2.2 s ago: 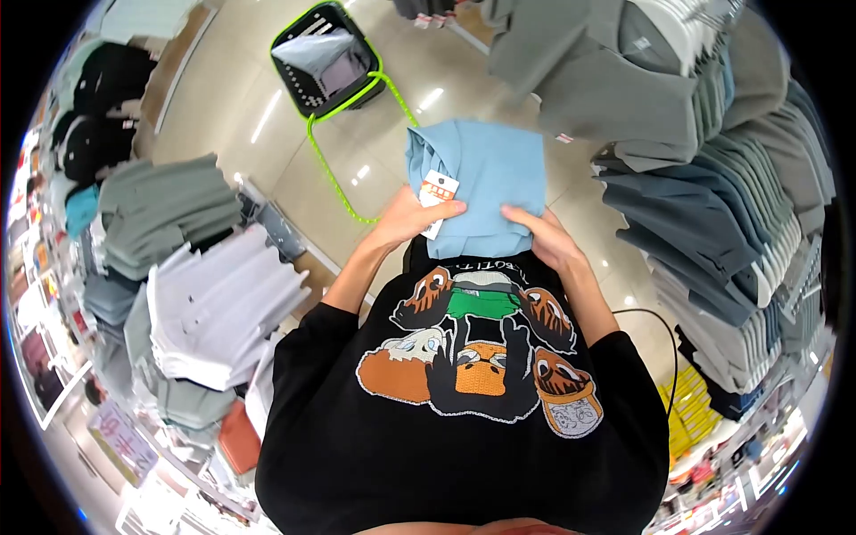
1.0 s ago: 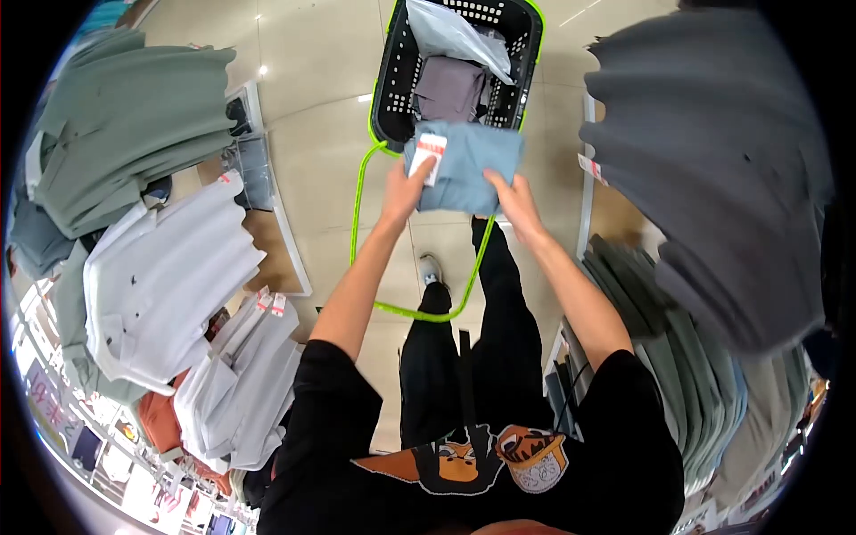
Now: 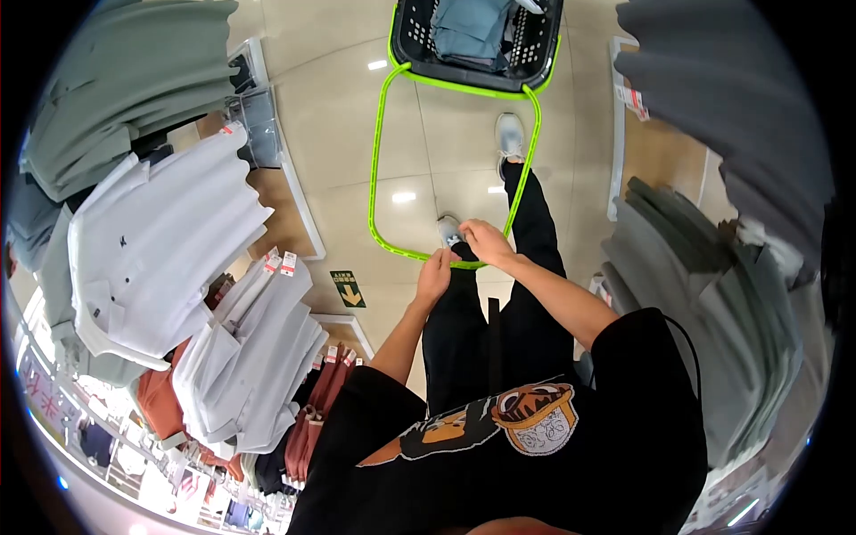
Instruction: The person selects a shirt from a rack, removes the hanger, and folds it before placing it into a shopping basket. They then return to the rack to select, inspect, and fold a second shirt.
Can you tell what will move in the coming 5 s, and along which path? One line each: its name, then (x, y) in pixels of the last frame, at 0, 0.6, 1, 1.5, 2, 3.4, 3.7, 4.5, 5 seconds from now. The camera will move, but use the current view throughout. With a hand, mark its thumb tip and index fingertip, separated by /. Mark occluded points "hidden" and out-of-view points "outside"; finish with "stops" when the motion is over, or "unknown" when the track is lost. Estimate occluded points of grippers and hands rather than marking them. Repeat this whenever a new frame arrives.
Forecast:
black and green shopping basket: (475, 40) (460, 102) (488, 142) (566, 31) outside hidden hidden hidden hidden
left hand: (449, 252)/(452, 254) (415, 322)/(411, 306) (445, 326)/(437, 306) (439, 291)/(398, 268) (410, 165)/(361, 149) outside outside unknown
right hand: (466, 231)/(463, 228) (466, 300)/(475, 291) (485, 350)/(504, 330) (487, 317)/(503, 280) (503, 190)/(523, 167) outside outside unknown

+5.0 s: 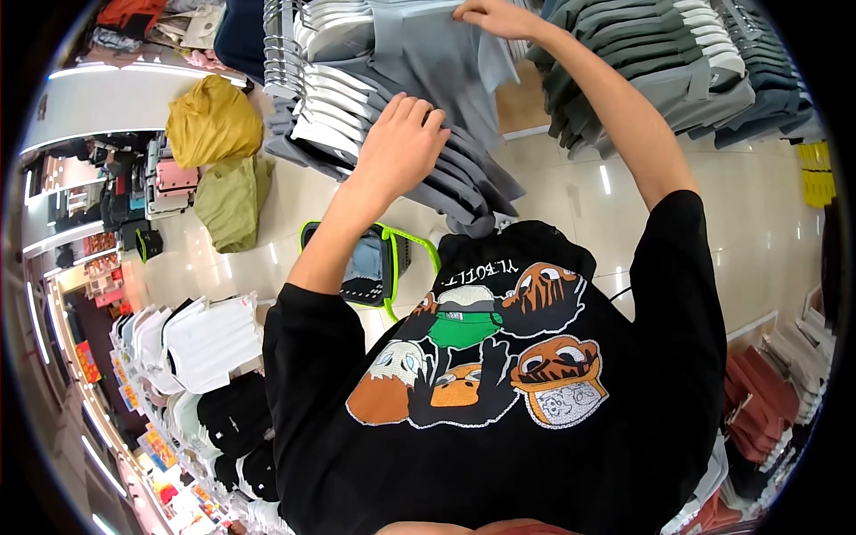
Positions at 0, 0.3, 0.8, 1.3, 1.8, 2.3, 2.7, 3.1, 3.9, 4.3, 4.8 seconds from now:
left hand: (444, 134)/(440, 117) (446, 140)/(443, 119) (447, 142)/(449, 112) (448, 125)/(437, 101) (446, 132)/(433, 117) (453, 127)/(438, 112) (425, 69)/(420, 49) (412, 71)/(411, 52) (428, 59)/outside outside outside
right hand: (462, 17)/(457, 17) (458, 8)/(454, 8) (457, 26)/(472, 25) (449, 97)/(425, 76) (440, 30)/(443, 37) (419, 13)/outside (429, 53)/(426, 49) outside outside outside outside

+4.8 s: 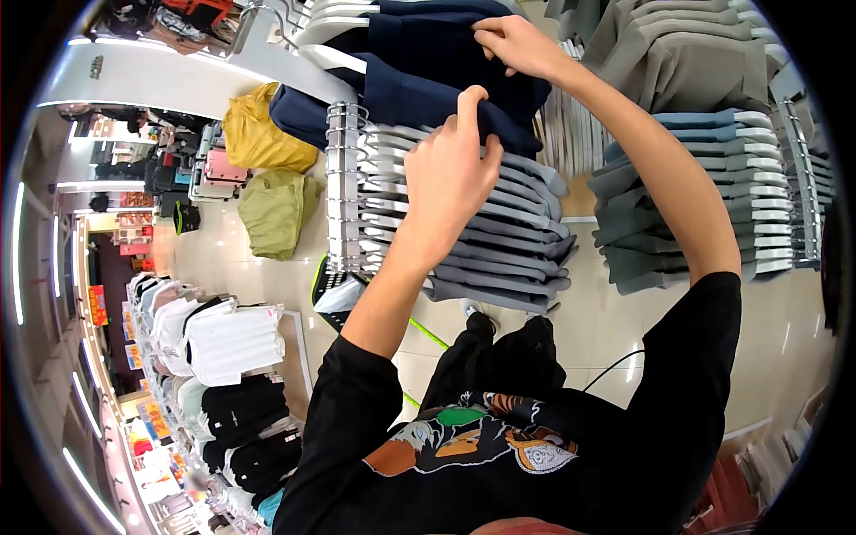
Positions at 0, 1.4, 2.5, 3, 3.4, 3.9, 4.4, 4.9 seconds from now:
left hand: (492, 139)/(479, 97) (492, 109)/(479, 111) (491, 115)/(481, 113) (485, 118)/(476, 125) (492, 116)/(483, 118) (488, 236)/(479, 204) (468, 279)/(459, 265) (465, 290)/(459, 276)
right hand: (475, 35)/(474, 29) outside (448, 34)/(463, 25) (479, 27)/(496, 16) (481, 29)/(487, 13) (476, 111)/(473, 77) (527, 103)/(532, 89) (504, 61)/(526, 24)

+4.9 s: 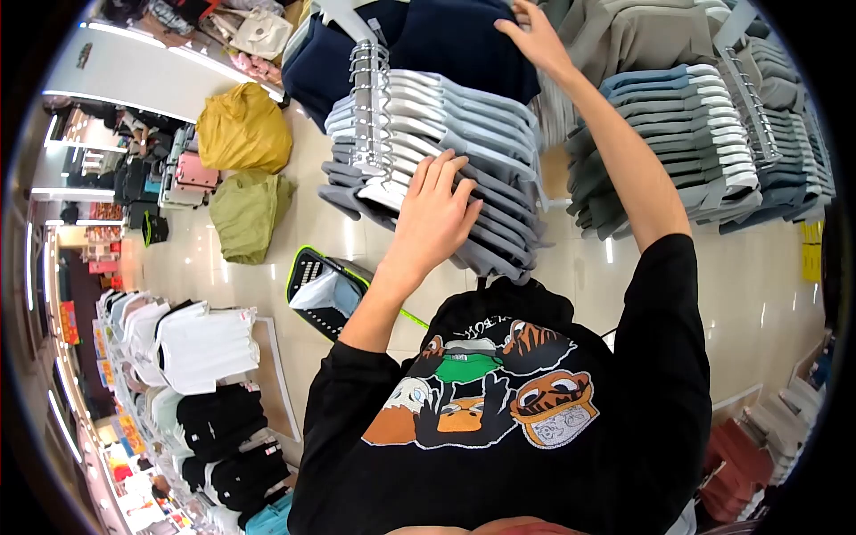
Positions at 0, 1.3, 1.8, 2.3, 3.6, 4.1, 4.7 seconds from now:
pale gray-blue polo shirt on hanger: hidden hidden hidden hidden (459, 116) (474, 130) (526, 168)
left hand: (477, 202)/(471, 186) (508, 43)/(505, 22) (508, 47)/(508, 22) (527, 71)/(531, 33) (499, 173)/(492, 157) (495, 200)/(488, 186) (489, 216)/(482, 205)
right hand: (498, 24)/outside outside outside outside (486, 98)/(470, 83) (490, 119)/(501, 116) (594, 135)/(613, 130)

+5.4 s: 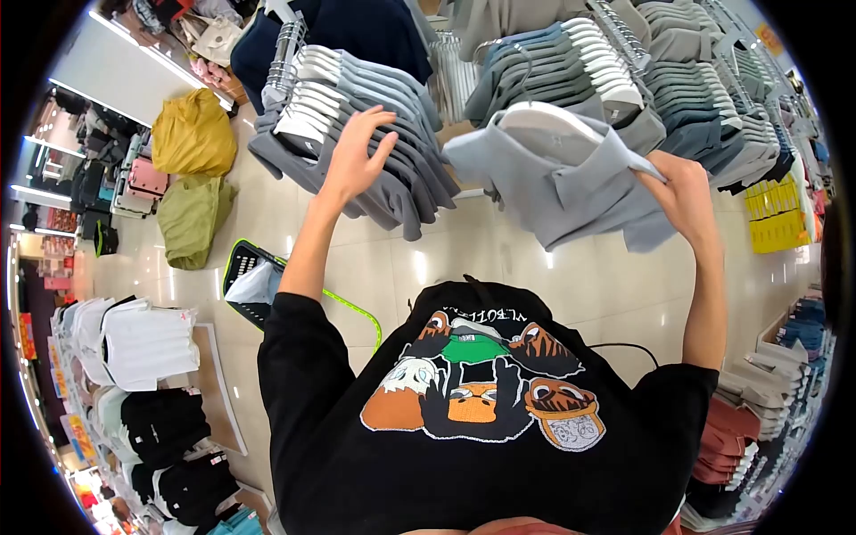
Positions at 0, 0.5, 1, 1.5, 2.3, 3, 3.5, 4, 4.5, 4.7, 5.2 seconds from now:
pale gray-blue polo shirt on hanger: (562, 181) (543, 241) (405, 181) (337, 163) (307, 172) (302, 176) (314, 177) (303, 177) (287, 188) (358, 162) (490, 208)
left hand: (394, 137)/(391, 117) (456, 215)/(450, 211) (291, 183)/(290, 199) (229, 187)/(239, 196) (205, 185)/(213, 184) (208, 179)/(216, 178) (219, 178)/(229, 180) (190, 175)/(191, 176) (223, 215)/(233, 204) (332, 248)/(330, 230) (442, 249)/(451, 218)
right hand: (641, 170)/(658, 175) (635, 227)/(645, 224) (466, 221)/(470, 200) (482, 142)/(484, 146) (405, 183)/(401, 172) (358, 166)/(370, 151) (360, 177)/(386, 152) (444, 186)/(452, 187) (409, 174)/(417, 157) (328, 245)/(346, 194) (533, 244)/(525, 213)

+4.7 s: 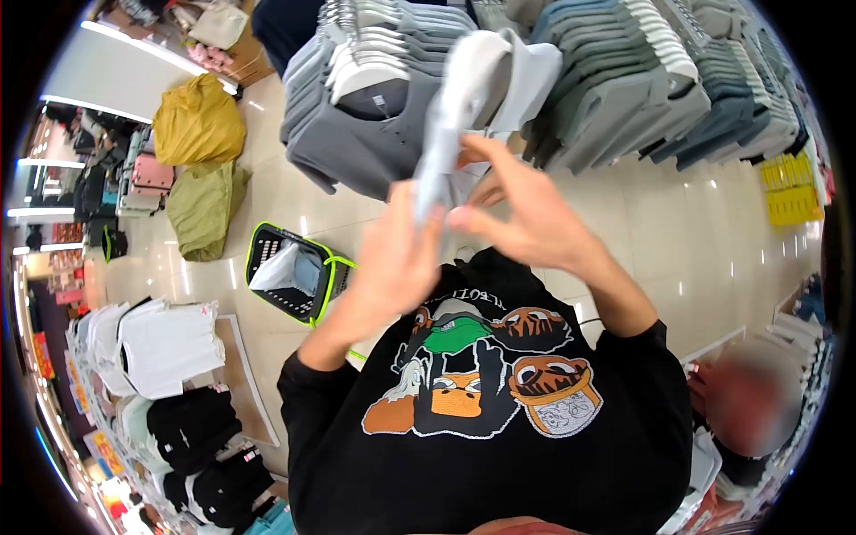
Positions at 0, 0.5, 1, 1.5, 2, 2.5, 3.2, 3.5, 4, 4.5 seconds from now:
pale gray-blue polo shirt on hanger: (468, 114) (599, 174) (660, 202) (676, 227) (679, 219) (642, 176) (580, 143) (544, 157) (517, 173) (472, 178)
left hand: (440, 218)/(428, 196) (562, 217)/(578, 183) (610, 134)/(583, 130) (646, 182)/(598, 185) (613, 185)/(573, 195) (537, 146)/(502, 167) (486, 133)/(454, 155) (453, 169)/(430, 193) (421, 197)/(414, 212) (372, 215)/(371, 236)
right hand: (454, 214)/(461, 151) (645, 213)/(632, 181) (726, 217)/(730, 188) (703, 175)/(708, 154) (708, 153)/(709, 134) (706, 107)/(696, 91) (658, 123)/(651, 101) (631, 152)/(619, 142) (606, 190)/(599, 203) (580, 207)/(577, 219)

